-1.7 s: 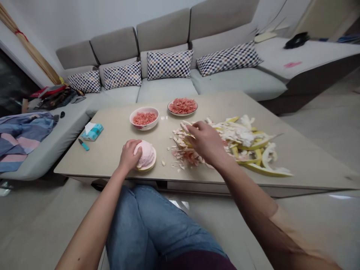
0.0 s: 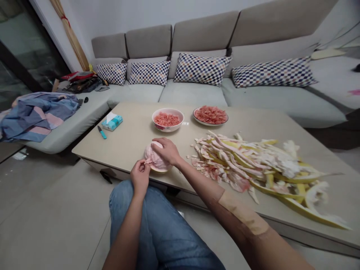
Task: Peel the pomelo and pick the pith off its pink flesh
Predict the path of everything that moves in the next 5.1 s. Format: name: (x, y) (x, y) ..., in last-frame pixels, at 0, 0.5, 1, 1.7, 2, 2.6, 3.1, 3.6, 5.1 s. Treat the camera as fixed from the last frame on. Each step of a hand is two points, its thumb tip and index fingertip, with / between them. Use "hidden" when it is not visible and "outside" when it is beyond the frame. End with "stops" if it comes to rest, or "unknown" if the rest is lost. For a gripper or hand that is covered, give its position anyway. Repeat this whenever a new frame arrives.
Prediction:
partly peeled pomelo: (158, 157) (157, 157) (157, 157) (156, 159) (156, 158) (154, 160) (156, 159) (159, 158) (151, 154)
small piece of white pith: (146, 162) (143, 170) (144, 168) hidden hidden (129, 160) (135, 168) hidden hidden
left hand: (147, 164)/(147, 162) (147, 169)/(143, 165) (151, 164)/(148, 166) (149, 166)/(149, 163) (148, 163)/(150, 160) (132, 159)/(132, 158) (136, 165)/(136, 161) (220, 132)/(220, 137) (149, 147)/(148, 139)
right hand: (153, 145)/(152, 141) (153, 144)/(152, 141) (153, 145)/(152, 142) (153, 146)/(152, 143) (153, 146)/(152, 143) (152, 146)/(152, 143) (162, 143)/(159, 143) (188, 192)/(182, 186) (162, 160)/(165, 148)

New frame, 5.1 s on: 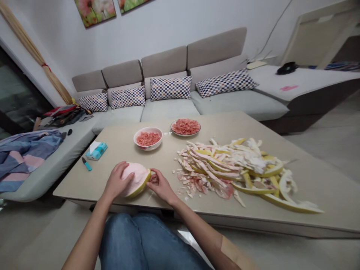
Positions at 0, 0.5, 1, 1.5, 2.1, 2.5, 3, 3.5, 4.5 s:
partly peeled pomelo: (134, 180) (139, 180) (142, 181) (139, 181) (142, 182) (139, 180) (134, 180) stops
left hand: (132, 173)/(131, 165) (139, 174)/(137, 165) (147, 178)/(143, 167) (141, 182)/(141, 166) (143, 179)/(141, 165) (139, 174)/(134, 163) (133, 177)/(130, 164) (133, 175)/(129, 164) (132, 174)/(127, 164)
right hand: (146, 184)/(148, 170) (150, 184)/(148, 178) (155, 185)/(154, 184) (151, 188)/(150, 183) (154, 189)/(153, 191) (150, 189)/(148, 181) (146, 186)/(145, 185) (143, 190)/(143, 182) (142, 189)/(141, 184)

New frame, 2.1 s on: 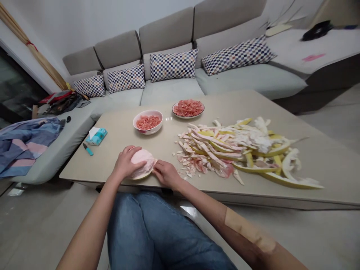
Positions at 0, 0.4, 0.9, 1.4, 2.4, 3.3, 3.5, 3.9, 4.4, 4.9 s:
partly peeled pomelo: (142, 164) (139, 162) (134, 162) (135, 162) (134, 162) (131, 161) (131, 162) (132, 162) (133, 161) (137, 161)
left hand: (143, 161)/(140, 148) (138, 157)/(133, 147) (133, 159)/(130, 148) (133, 158)/(128, 148) (132, 157)/(126, 147) (129, 156)/(123, 148) (130, 156)/(123, 148) (131, 155)/(124, 148) (132, 155)/(125, 147) (137, 154)/(131, 147)
right hand: (154, 170)/(153, 172) (150, 170)/(148, 163) (146, 167)/(145, 167) (143, 171)/(143, 164) (142, 171)/(141, 166) (136, 173)/(139, 165) (137, 173)/(140, 167) (138, 172)/(140, 171) (139, 172)/(139, 168) (143, 172)/(144, 172)

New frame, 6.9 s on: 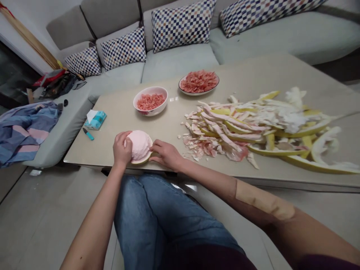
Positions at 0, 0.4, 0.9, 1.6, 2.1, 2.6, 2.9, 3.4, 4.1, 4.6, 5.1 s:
left hand: (127, 139)/(132, 133) (128, 138)/(132, 133) (128, 138)/(132, 133) (128, 138)/(131, 132) (127, 139)/(130, 133) (128, 139)/(130, 133) (127, 139)/(129, 133) (127, 138)/(130, 133) (136, 140)/(130, 132) (134, 137)/(136, 133) (134, 137)/(135, 133)
right hand: (149, 159)/(149, 152) (149, 160)/(150, 160) (146, 161)/(147, 158) (141, 163)/(144, 161) (138, 165)/(139, 162) (145, 160)/(146, 161) (145, 164)/(146, 162) (143, 164)/(144, 163) (151, 155)/(150, 153) (146, 158)/(149, 155) (147, 160)/(151, 159)

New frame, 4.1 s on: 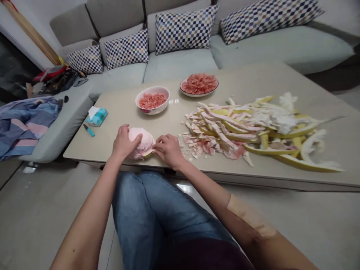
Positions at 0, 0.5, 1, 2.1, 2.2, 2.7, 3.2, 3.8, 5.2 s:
partly peeled pomelo: (141, 143) (142, 143) (142, 144) (142, 144) (142, 143) (141, 145) (141, 147) (129, 147) (123, 149)
small piece of yellow rind: hidden hidden (147, 157) (151, 172) hidden hidden hidden hidden hidden
left hand: (139, 135)/(133, 128) (137, 132)/(138, 129) (136, 132)/(138, 129) (136, 132)/(137, 129) (136, 133)/(137, 129) (135, 136)/(138, 131) (138, 140)/(137, 132) (121, 141)/(123, 135) (113, 134)/(117, 132)
right hand: (152, 151)/(152, 149) (148, 154)/(151, 151) (148, 156)/(152, 155) (152, 169)/(156, 172) (165, 153)/(168, 156) (166, 147)/(163, 139) (150, 162)/(146, 158) (146, 146)/(142, 139) (137, 146)/(134, 144)

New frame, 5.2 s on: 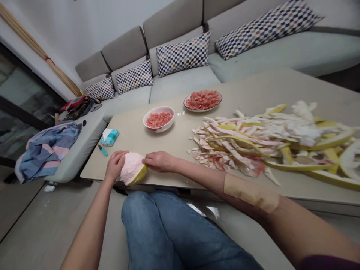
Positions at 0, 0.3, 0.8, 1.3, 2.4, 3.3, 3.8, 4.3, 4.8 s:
partly peeled pomelo: (133, 169) (130, 168) (126, 166) (128, 166) (138, 168) (140, 167) (139, 168) (140, 166) (141, 165)
left hand: (123, 155)/(128, 152) (126, 157)/(129, 153) (122, 155)/(126, 153) (120, 155)/(125, 154) (135, 157)/(136, 151) (139, 162)/(137, 151) (138, 161)/(136, 152) (140, 158)/(135, 151) (140, 158)/(134, 151)
right hand: (147, 166)/(144, 163) (138, 170)/(137, 165) (133, 162)/(136, 163) (138, 156)/(142, 160) (148, 167)/(145, 159) (153, 171)/(153, 168) (153, 172)/(156, 172) (150, 172)/(151, 164) (150, 174)/(150, 167)

